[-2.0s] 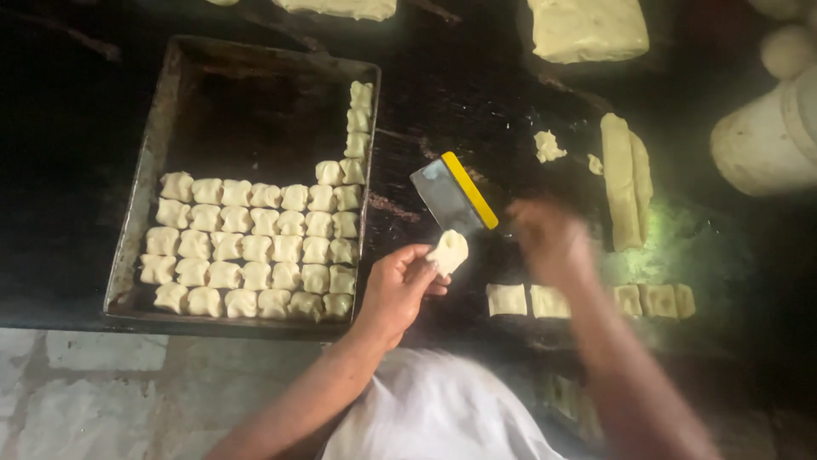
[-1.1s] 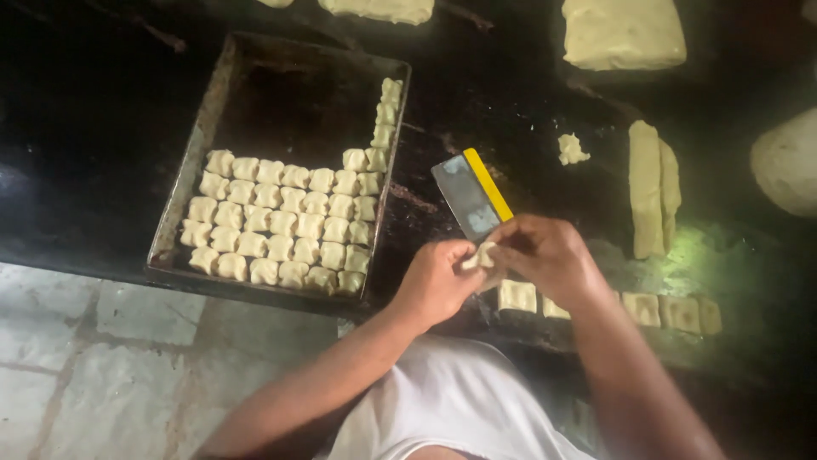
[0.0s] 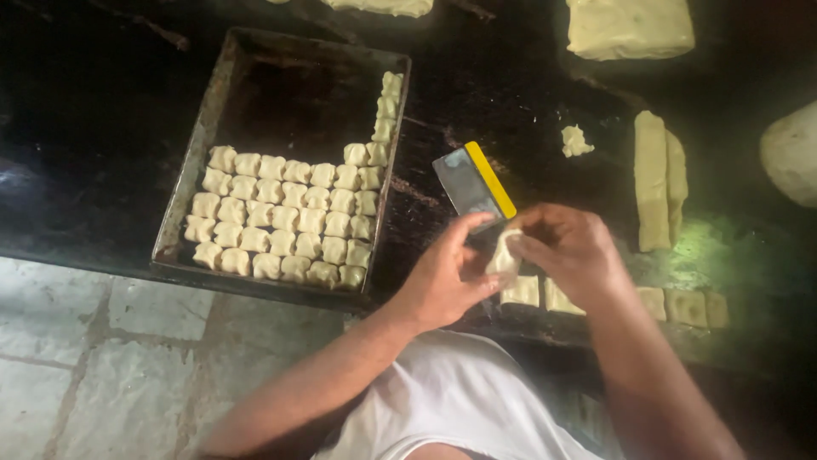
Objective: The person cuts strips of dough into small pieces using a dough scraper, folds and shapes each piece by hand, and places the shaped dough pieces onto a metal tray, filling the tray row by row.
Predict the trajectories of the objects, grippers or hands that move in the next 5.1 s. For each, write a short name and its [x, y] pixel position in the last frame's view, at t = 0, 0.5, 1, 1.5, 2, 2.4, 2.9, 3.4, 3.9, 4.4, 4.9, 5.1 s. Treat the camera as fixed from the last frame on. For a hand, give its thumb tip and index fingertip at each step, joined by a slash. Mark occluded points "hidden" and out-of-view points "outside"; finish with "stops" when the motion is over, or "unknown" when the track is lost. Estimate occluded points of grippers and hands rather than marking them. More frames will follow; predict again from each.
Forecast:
small square dough piece: [504, 256] [482, 234] [477, 234] [448, 219] [467, 228] [467, 247] [450, 245] [345, 106] [356, 124] [368, 123] [374, 133] [374, 133]
small square dough piece: [521, 291] [521, 291] [521, 291] [521, 291] [521, 291] [521, 291] [521, 291] [521, 291] [521, 291] [521, 291] [511, 280] [486, 273]
left hand: [503, 276]/[494, 223] [483, 243]/[489, 218] [478, 239]/[487, 230] [445, 214]/[447, 197] [462, 231]/[475, 224] [462, 255]/[468, 252] [353, 206]/[352, 181] [289, 189]/[288, 169] [358, 120]/[352, 108] [360, 114]/[364, 112] [473, 276]/[475, 238] [491, 277]/[491, 276]
right hand: [512, 243]/[509, 238] [500, 273]/[507, 264] [472, 277]/[481, 263] [481, 311]/[483, 305] [473, 268]/[469, 244] [482, 239]/[476, 224] [471, 233]/[462, 223] [351, 125]/[355, 89] [429, 193]/[425, 179] [570, 261]/[572, 252] [522, 294]/[521, 282] [531, 230]/[530, 220]

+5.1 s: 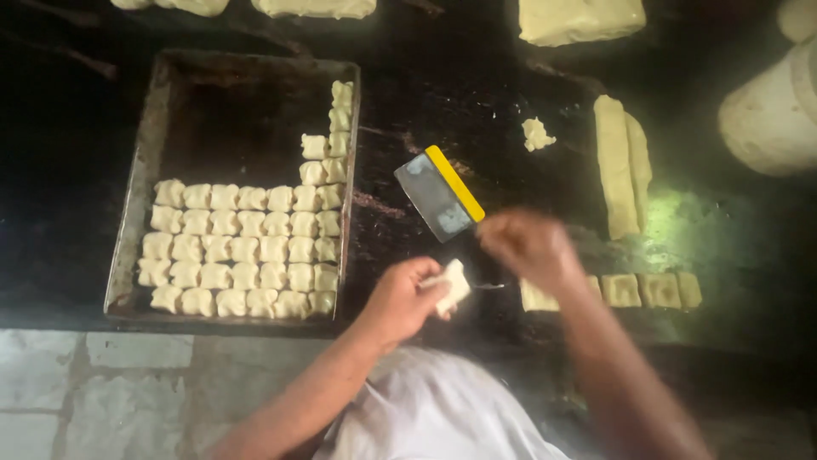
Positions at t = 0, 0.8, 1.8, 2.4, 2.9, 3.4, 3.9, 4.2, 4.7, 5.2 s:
small square dough piece: [449, 287] [415, 270] [488, 295] [499, 300] [487, 296] [448, 296] [392, 238] [380, 234] [312, 120] [337, 118]
left hand: [453, 293]/[454, 290] [417, 273]/[419, 270] [488, 307]/[479, 308] [491, 307]/[496, 300] [485, 309]/[498, 293] [445, 304]/[440, 296] [293, 264]/[285, 224] [235, 252]/[229, 227] [268, 170]/[261, 152] [332, 110]/[339, 101]
right hand: [487, 242]/[486, 231] [441, 319]/[434, 308] [491, 296]/[493, 289] [506, 287]/[495, 278] [509, 314]/[508, 307] [454, 294]/[445, 273] [400, 230]/[398, 226] [390, 243]/[369, 231] [338, 132]/[333, 124] [473, 227]/[472, 213]

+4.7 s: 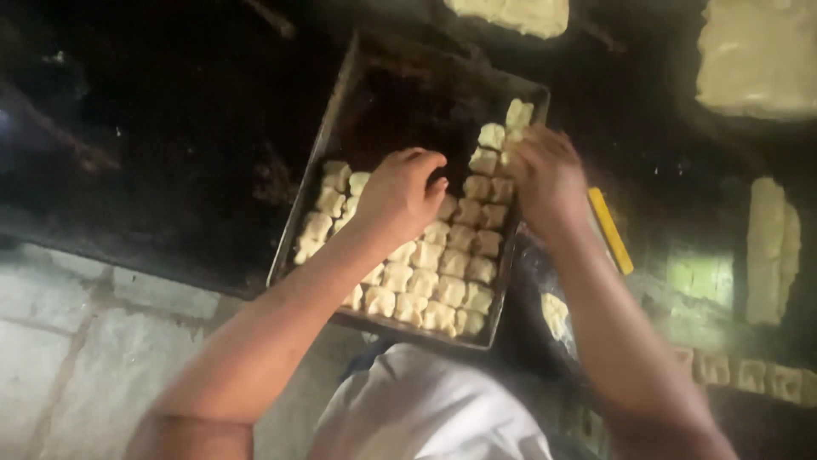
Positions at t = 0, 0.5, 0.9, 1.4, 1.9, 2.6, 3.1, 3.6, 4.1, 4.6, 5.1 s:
small square dough piece: [492, 135] [493, 134] [471, 121] [494, 144] stops
small square dough piece: [625, 353] [625, 353] [625, 353] [625, 353] [492, 280] [530, 313] [556, 322] [596, 334] [582, 333] [547, 299] [561, 287]
left hand: [444, 176]/[442, 155] [491, 125]/[500, 118] [475, 112]/[472, 110] [506, 116]/[501, 84] [548, 304]/[540, 300] [578, 335]/[580, 329] [611, 343]/[630, 338] [651, 384]/[632, 378] [633, 362]/[638, 343] [588, 312]/[591, 297] [582, 305]/[584, 285]
right hand: [514, 155]/[511, 146] [634, 291]/[636, 277] [687, 334]/[690, 329] [668, 351]/[681, 333] [577, 312]/[572, 296] [615, 382]/[595, 361] [611, 395]/[636, 353] [679, 374]/[655, 345] [615, 402]/[654, 368] [612, 409]/[608, 400] [573, 356]/[601, 338]

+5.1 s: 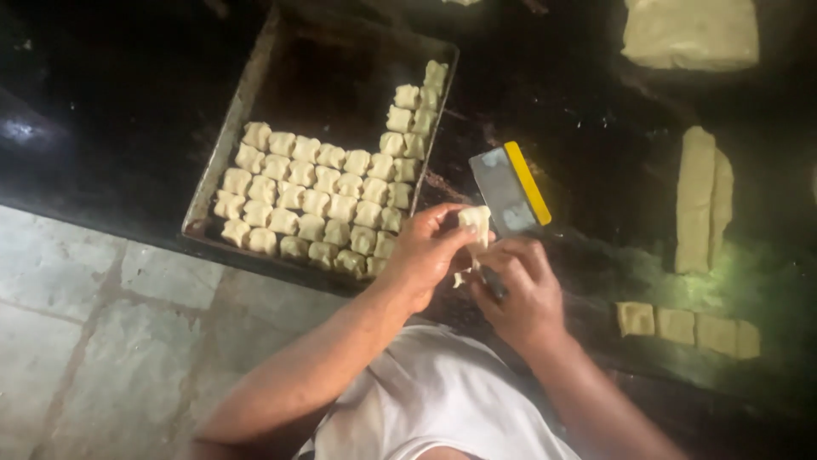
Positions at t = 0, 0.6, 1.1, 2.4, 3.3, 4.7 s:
small square dough piece: [475, 226] [449, 205] [456, 216] [423, 71] [412, 70] [412, 70]
small square dough piece: [636, 319] [636, 319] [636, 319] [636, 319] [636, 319] [448, 247]
ragged lump of dough scraps: hidden [456, 256] [449, 258] [449, 258] [449, 258] [472, 330]
left hand: [475, 230]/[481, 214] [442, 204]/[448, 188] [445, 222]/[454, 210] [279, 213]/[285, 200] [402, 231]/[409, 218] [447, 255]/[449, 247]
right hand: [468, 279]/[486, 256] [487, 283]/[496, 232] [465, 210]/[457, 198] [412, 70]/[408, 52] [667, 287]/[669, 272] [481, 330]/[477, 325]

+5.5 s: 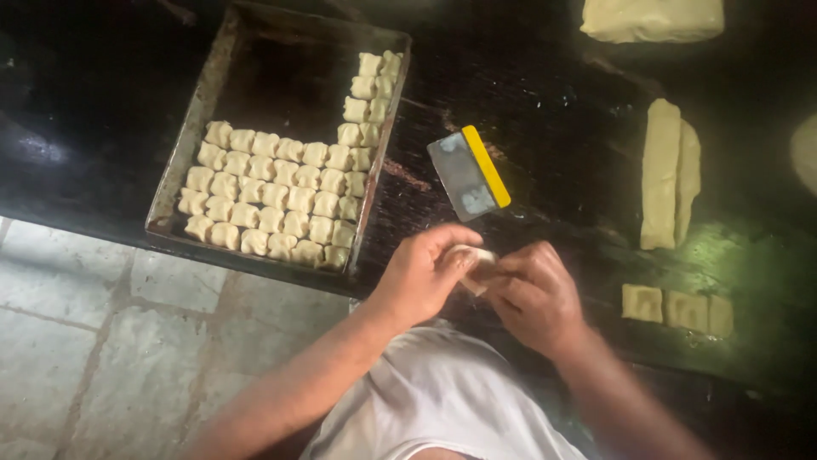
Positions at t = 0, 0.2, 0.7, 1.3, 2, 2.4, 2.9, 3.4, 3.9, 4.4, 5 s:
small square dough piece: [472, 266] [497, 261] [503, 266] [482, 257] [460, 260] [305, 92] [319, 117] [318, 124] [309, 122] [300, 121] [300, 121]
small square dough piece: [642, 303] [642, 303] [642, 303] [642, 303] [642, 303] [642, 303] [642, 303] [642, 303] [642, 303] [490, 273] [446, 240]
left hand: [470, 255]/[479, 249] [491, 270]/[489, 265] [497, 272]/[511, 258] [472, 270]/[468, 247] [292, 200]/[293, 176] [242, 158]/[234, 134] [319, 121]/[319, 111] [317, 123]/[325, 115] [304, 93]/[303, 69] [480, 260]/[492, 251] [447, 238]/[456, 227]
right hand: [493, 290]/[500, 282] [511, 253]/[511, 245] [520, 263]/[524, 251] [498, 253]/[491, 232] [459, 272]/[450, 244] [292, 109]/[301, 77] [379, 188]/[378, 177] [569, 265]/[572, 252] [686, 265]/[696, 249] [513, 283]/[525, 264] [636, 236]/[639, 232]

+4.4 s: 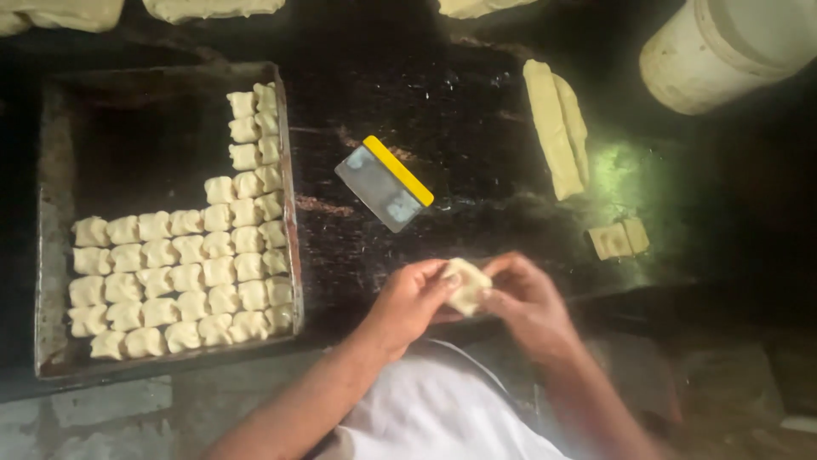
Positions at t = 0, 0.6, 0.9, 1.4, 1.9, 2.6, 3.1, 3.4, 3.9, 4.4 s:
small square dough piece: [466, 285] [419, 269] [456, 281] [465, 290] [486, 278] [471, 269] [451, 277] [441, 279] [181, 181] [224, 173]
left hand: [460, 284]/[466, 271] [422, 272]/[426, 258] [456, 295]/[465, 277] [462, 292]/[476, 283] [483, 301]/[465, 301] [476, 275]/[478, 259] [421, 266]/[392, 224] [269, 278]/[253, 247] [167, 257]/[141, 231] [239, 167]/[235, 163]
right hand: [493, 293]/[497, 272] [577, 211]/[578, 207] [507, 303]/[493, 287] [474, 335]/[483, 293] [496, 288]/[487, 276] [493, 304]/[492, 298] [458, 270]/[455, 249] [445, 293]/[438, 264] [225, 191]/[200, 172] [364, 257]/[359, 243]

